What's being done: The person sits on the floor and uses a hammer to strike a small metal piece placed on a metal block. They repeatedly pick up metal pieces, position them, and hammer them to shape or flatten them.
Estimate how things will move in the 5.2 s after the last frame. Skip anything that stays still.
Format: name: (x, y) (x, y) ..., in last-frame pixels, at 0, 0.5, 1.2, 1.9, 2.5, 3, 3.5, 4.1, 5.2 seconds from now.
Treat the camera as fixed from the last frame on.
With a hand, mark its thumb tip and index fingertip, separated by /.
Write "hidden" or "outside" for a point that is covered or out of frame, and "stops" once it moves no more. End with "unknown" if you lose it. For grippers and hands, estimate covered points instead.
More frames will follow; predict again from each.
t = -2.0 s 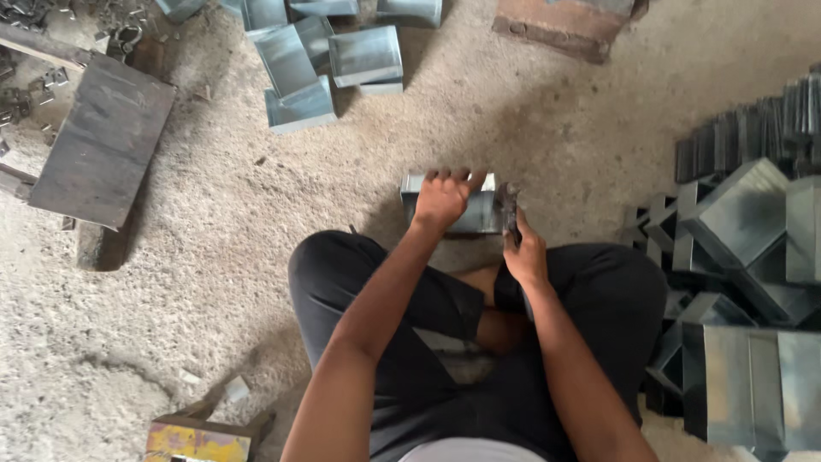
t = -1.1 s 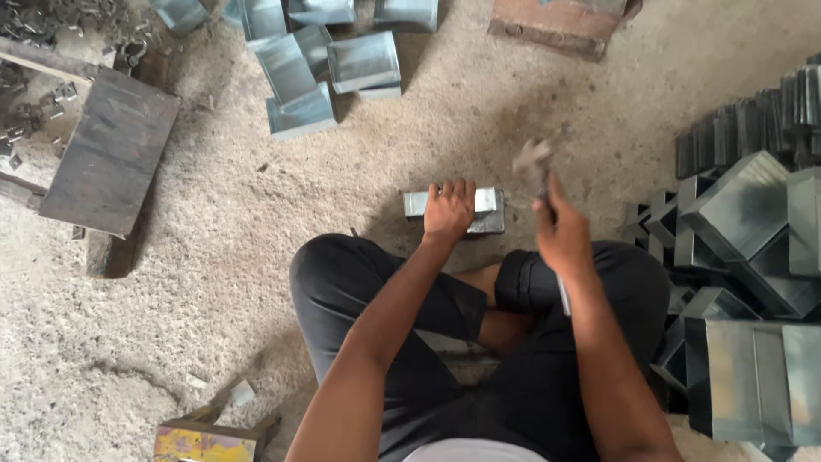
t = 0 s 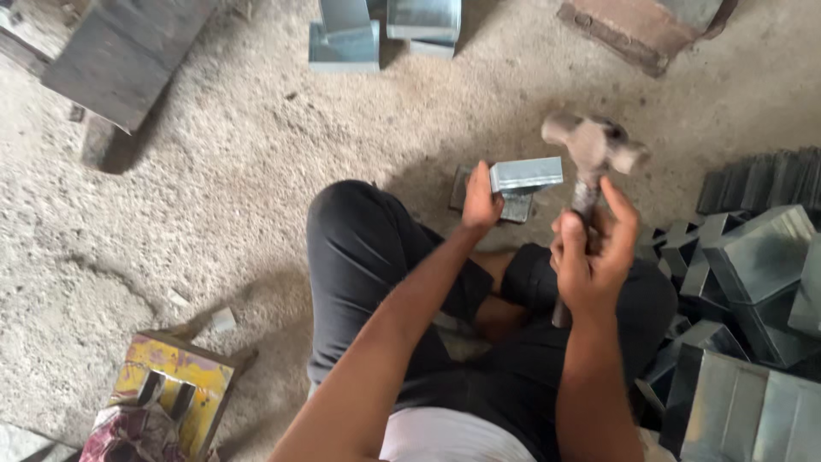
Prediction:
ball-peen hammer: (584, 193) (528, 195) (567, 224) (536, 219) (557, 228) (552, 224) (546, 222) (544, 218) (538, 219)
folded sheet-metal tray: (523, 177) (531, 182) (497, 201) (476, 157) (486, 170) (485, 171) (487, 171) (484, 170) (473, 165)
left hand: (499, 196)/(495, 172) (501, 198)/(498, 175) (475, 180)/(480, 159) (505, 189)/(511, 145) (501, 196)/(499, 180) (505, 217)/(496, 198) (501, 214)/(492, 196) (499, 211)/(491, 193) (503, 185)/(489, 176)
right hand: (570, 223)/(605, 188) (525, 214)/(536, 181) (557, 230)/(577, 207) (529, 231)/(546, 210) (549, 229)/(562, 215) (542, 225)/(562, 208) (538, 225)/(558, 206) (532, 223)/(555, 205) (534, 220)/(542, 205)

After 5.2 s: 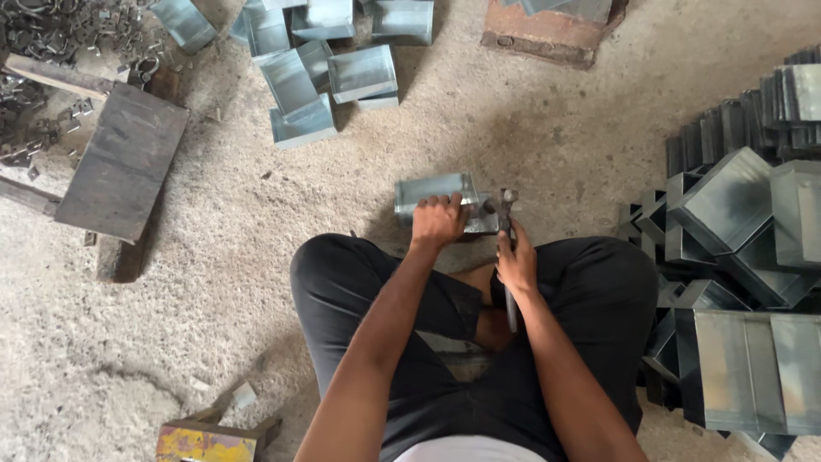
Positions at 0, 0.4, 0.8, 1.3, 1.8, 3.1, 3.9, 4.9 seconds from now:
folded sheet-metal tray: (434, 196) (437, 212) (473, 192) (473, 186) (425, 204) (442, 200) stops
left hand: (465, 207)/(452, 203) (465, 187)/(452, 202) (442, 188)/(448, 201) (449, 187)/(449, 195) (447, 197)/(460, 172) (461, 194)/(463, 179) (461, 196)/(463, 185) (464, 196)/(467, 184)
right hand: (501, 232)/(506, 217) (502, 238)/(515, 215) (501, 261)/(512, 232) (503, 244)/(510, 218) (507, 236)/(513, 225) (501, 225)/(509, 213) (500, 226)/(515, 208) (499, 228)/(516, 212)

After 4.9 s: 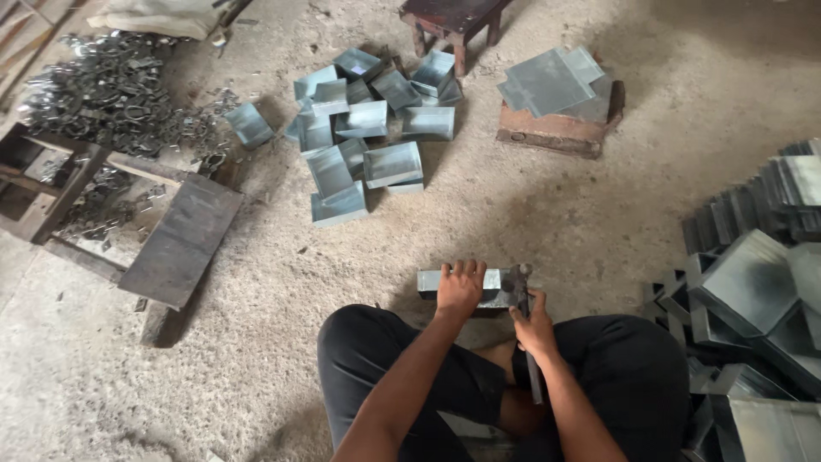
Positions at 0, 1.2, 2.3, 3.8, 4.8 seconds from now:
ball-peen hammer: (523, 304) (518, 299) (515, 299) (513, 277) (495, 272)
folded sheet-metal tray: (459, 282) (458, 281) (458, 282) (488, 259) (482, 274)
left hand: (477, 274)/(480, 263) (476, 273)/(477, 266) (476, 272)/(478, 260) (470, 277)/(463, 257) (458, 272)/(447, 249)
right hand: (513, 306)/(528, 290) (511, 305)/(522, 283) (508, 301)/(520, 281) (506, 299)/(518, 265) (489, 279)/(494, 252)

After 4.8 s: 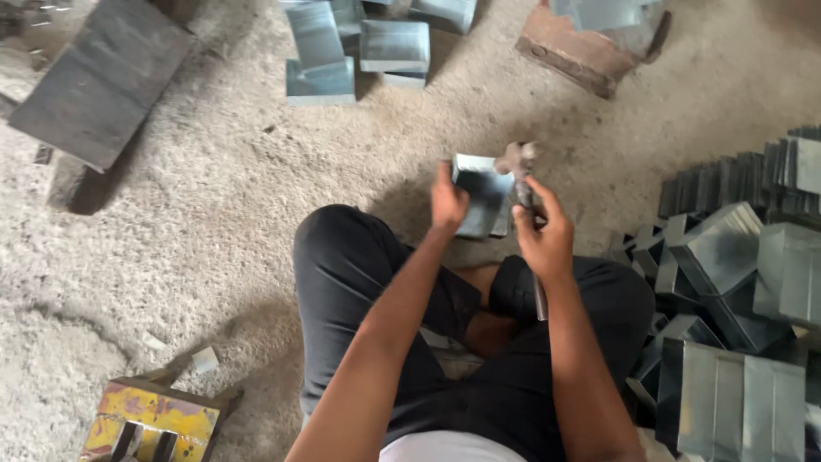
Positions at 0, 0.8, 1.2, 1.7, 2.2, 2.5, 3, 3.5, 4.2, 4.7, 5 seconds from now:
ball-peen hammer: (525, 196) (535, 234) (555, 231) (536, 243) (593, 220) (552, 222) (543, 229) (560, 230) (514, 239) (503, 227) (497, 221)
folded sheet-metal tray: (482, 193) (469, 209) (472, 222) (472, 215) (469, 189) (469, 193) (489, 192) (456, 188) (499, 195) (496, 190) (498, 178)
left hand: (458, 186)/(451, 159) (468, 186)/(453, 157) (452, 202)/(457, 170) (488, 206)/(473, 181) (486, 173)/(481, 169) (488, 178)/(480, 178) (463, 181)/(464, 196) (489, 201)/(473, 200) (505, 200)/(522, 170) (527, 186)/(533, 166) (527, 178)/(532, 164)
right hand: (517, 203)/(529, 175) (526, 242)/(539, 224) (540, 236)/(558, 218) (526, 244)/(538, 230) (573, 237)/(598, 218) (537, 227)/(561, 202) (529, 243)/(551, 219) (542, 237)/(564, 216) (505, 248)/(526, 226) (498, 231)/(512, 205) (495, 231)/(509, 204)

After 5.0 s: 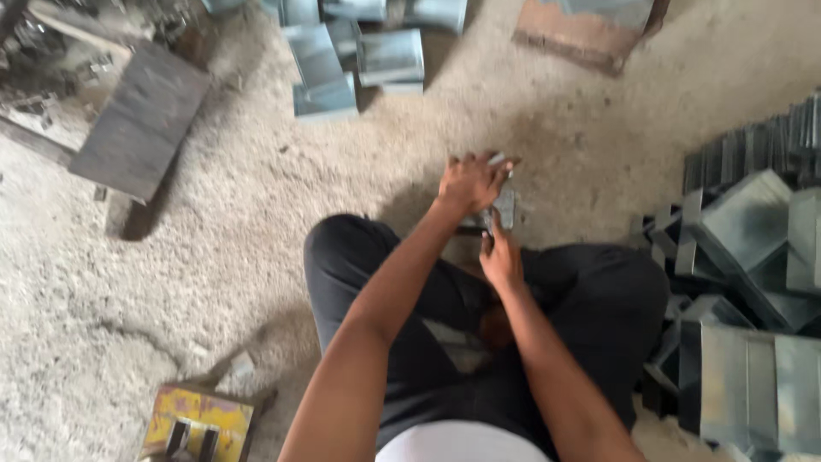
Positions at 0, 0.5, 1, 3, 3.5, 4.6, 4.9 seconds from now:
ball-peen hammer: (489, 226) (478, 230) (477, 228) (520, 256) (520, 256) (513, 246) (551, 235)
folded sheet-metal tray: (482, 184) (480, 186) (480, 186) (381, 3) stops
folded sheet-metal tray: (807, 240) (807, 240) (807, 240) hidden (731, 142) (451, 192) (473, 227)
left hand: (510, 180)/(516, 167) (509, 181)/(513, 164) (516, 186)/(514, 159) (456, 199)/(454, 187) (453, 175)/(473, 185) (427, 167)/(422, 163) (472, 191)/(471, 178)
right hand: (490, 236)/(500, 208) (476, 241)/(485, 215) (479, 243)/(487, 215) (779, 206)/outside (701, 194)/(702, 181) (505, 238)/(512, 230) (538, 240)/(556, 217)

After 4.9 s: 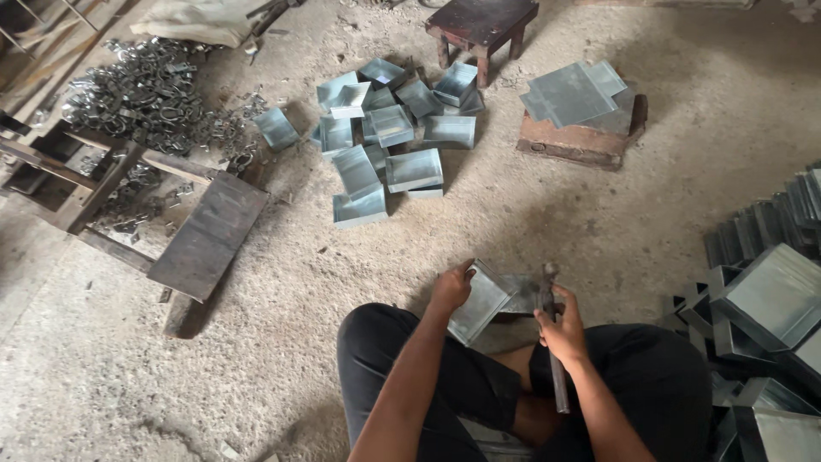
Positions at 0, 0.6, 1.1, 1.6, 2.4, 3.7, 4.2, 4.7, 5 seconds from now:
ball-peen hammer: (548, 311) (524, 308) (526, 288) (527, 315) (536, 308) (543, 312) (537, 291) (545, 316) (536, 283)
folded sheet-metal tray: (473, 304) (469, 299) (470, 304) (471, 312) (473, 285) (474, 291) (473, 296) (469, 288) (498, 283)
left hand: (473, 272)/(472, 260) (475, 295)/(488, 279) (469, 293)/(491, 276) (473, 293)/(493, 276) (488, 284)/(489, 275) (490, 285)/(490, 275) (490, 283)/(490, 276) (482, 284)/(484, 267) (482, 292)/(468, 266)
right hand: (536, 316)/(551, 293) (520, 325)/(536, 301) (522, 298)/(532, 278) (524, 311)/(531, 295) (527, 307)/(533, 288) (533, 313)/(536, 298) (534, 292)/(545, 269) (533, 315)/(547, 295) (524, 294)/(546, 264)

